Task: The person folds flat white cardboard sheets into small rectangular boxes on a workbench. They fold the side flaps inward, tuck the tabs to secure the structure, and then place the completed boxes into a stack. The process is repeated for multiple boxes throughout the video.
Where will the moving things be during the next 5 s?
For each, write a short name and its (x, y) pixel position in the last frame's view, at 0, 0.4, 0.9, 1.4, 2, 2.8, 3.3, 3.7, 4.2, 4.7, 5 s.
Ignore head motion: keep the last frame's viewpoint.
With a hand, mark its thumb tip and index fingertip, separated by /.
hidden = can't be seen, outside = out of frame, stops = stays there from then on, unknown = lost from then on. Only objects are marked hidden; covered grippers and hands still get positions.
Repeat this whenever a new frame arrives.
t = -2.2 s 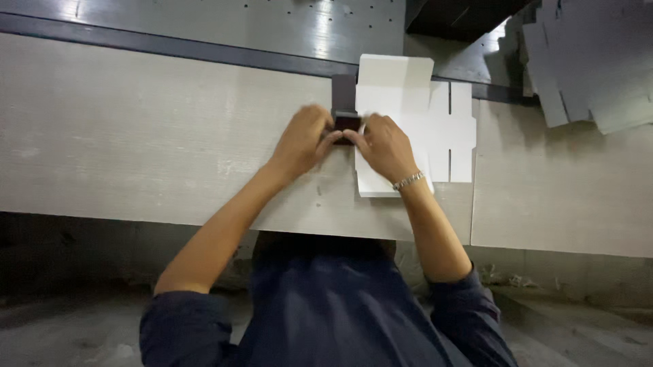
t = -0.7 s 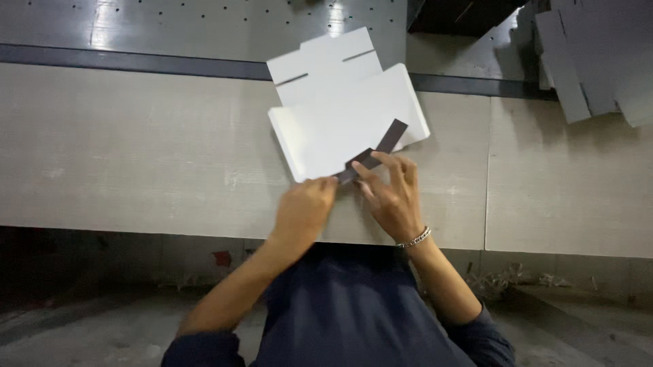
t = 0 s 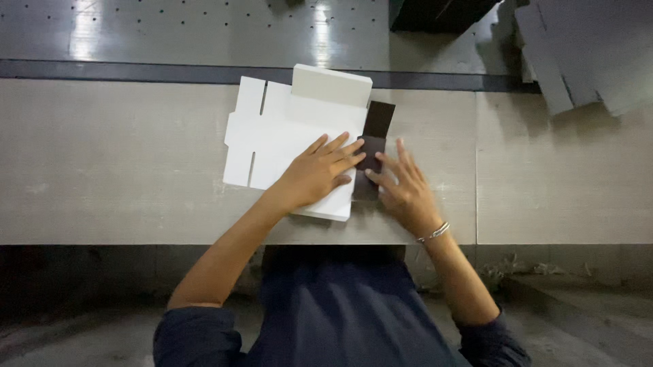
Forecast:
white and dark brown cardboard box blank: (318, 145) (316, 145) (334, 129) (350, 157) (344, 145) (340, 121) (342, 109) (339, 114) (345, 121) (373, 147) (372, 138)
left hand: (350, 180)/(364, 156) (346, 187)/(353, 138) (324, 208)/(318, 175) (312, 242)/(330, 207) (335, 200)/(349, 166) (321, 202)/(330, 190) (335, 171)/(341, 159) (335, 190)/(336, 156) (349, 158)/(354, 127) (319, 169)/(328, 159) (313, 181)/(316, 165)
right hand: (381, 191)/(368, 172) (368, 150)/(392, 118) (333, 254)/(318, 191) (389, 213)/(377, 167) (363, 170)/(360, 146) (370, 197)/(360, 190) (351, 167)/(354, 137) (347, 180)/(347, 153) (349, 154)/(357, 135) (337, 207)/(327, 175) (331, 184)/(332, 164)

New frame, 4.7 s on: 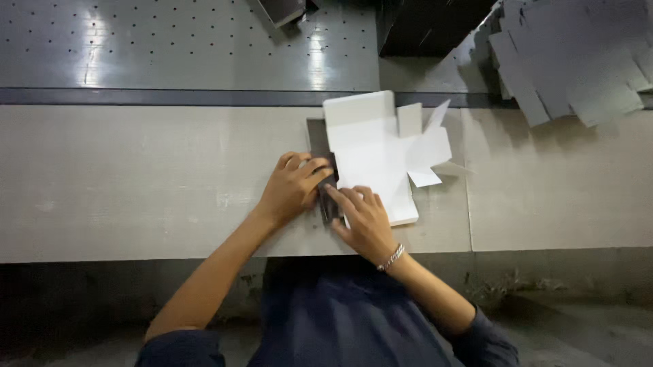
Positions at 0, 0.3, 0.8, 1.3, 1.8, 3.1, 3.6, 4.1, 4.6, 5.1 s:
white and dark brown cardboard box blank: (369, 160) (368, 152) (364, 159) (329, 152) (321, 169) (315, 184) (335, 170) (344, 143) stops
left hand: (319, 183)/(328, 173) (314, 194)/(316, 178) (306, 190)/(314, 139) (313, 225)/(318, 213) (361, 220)/(357, 218) (213, 236)/(218, 201) (302, 196)/(311, 187) (331, 158)/(334, 150) (330, 157)/(325, 156) (330, 155)/(323, 159)
right hand: (337, 217)/(326, 187) (331, 196)/(331, 177) (319, 180)/(317, 161) (392, 195)/(373, 197) (350, 261)/(360, 205) (360, 181)/(376, 157) (371, 182)/(375, 177) (363, 154)/(351, 146) (353, 159)/(358, 159) (353, 159)/(353, 157)

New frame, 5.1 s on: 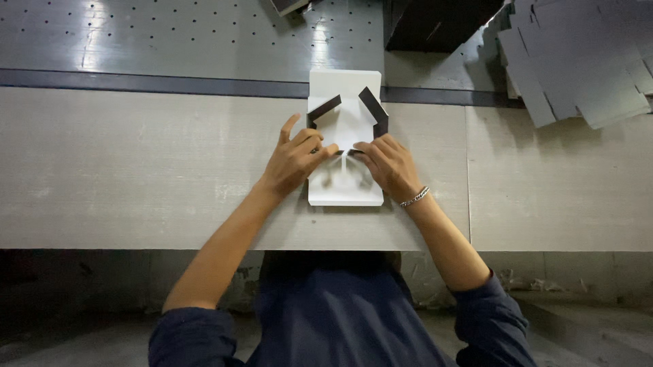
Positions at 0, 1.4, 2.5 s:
white and dark brown cardboard box blank: (345, 138) (346, 118) (353, 139)
left hand: (333, 148)/(326, 151) (335, 153)/(324, 124) (339, 171)/(331, 177)
right hand: (357, 153)/(357, 151) (365, 142)/(375, 144) (349, 175)/(355, 178)

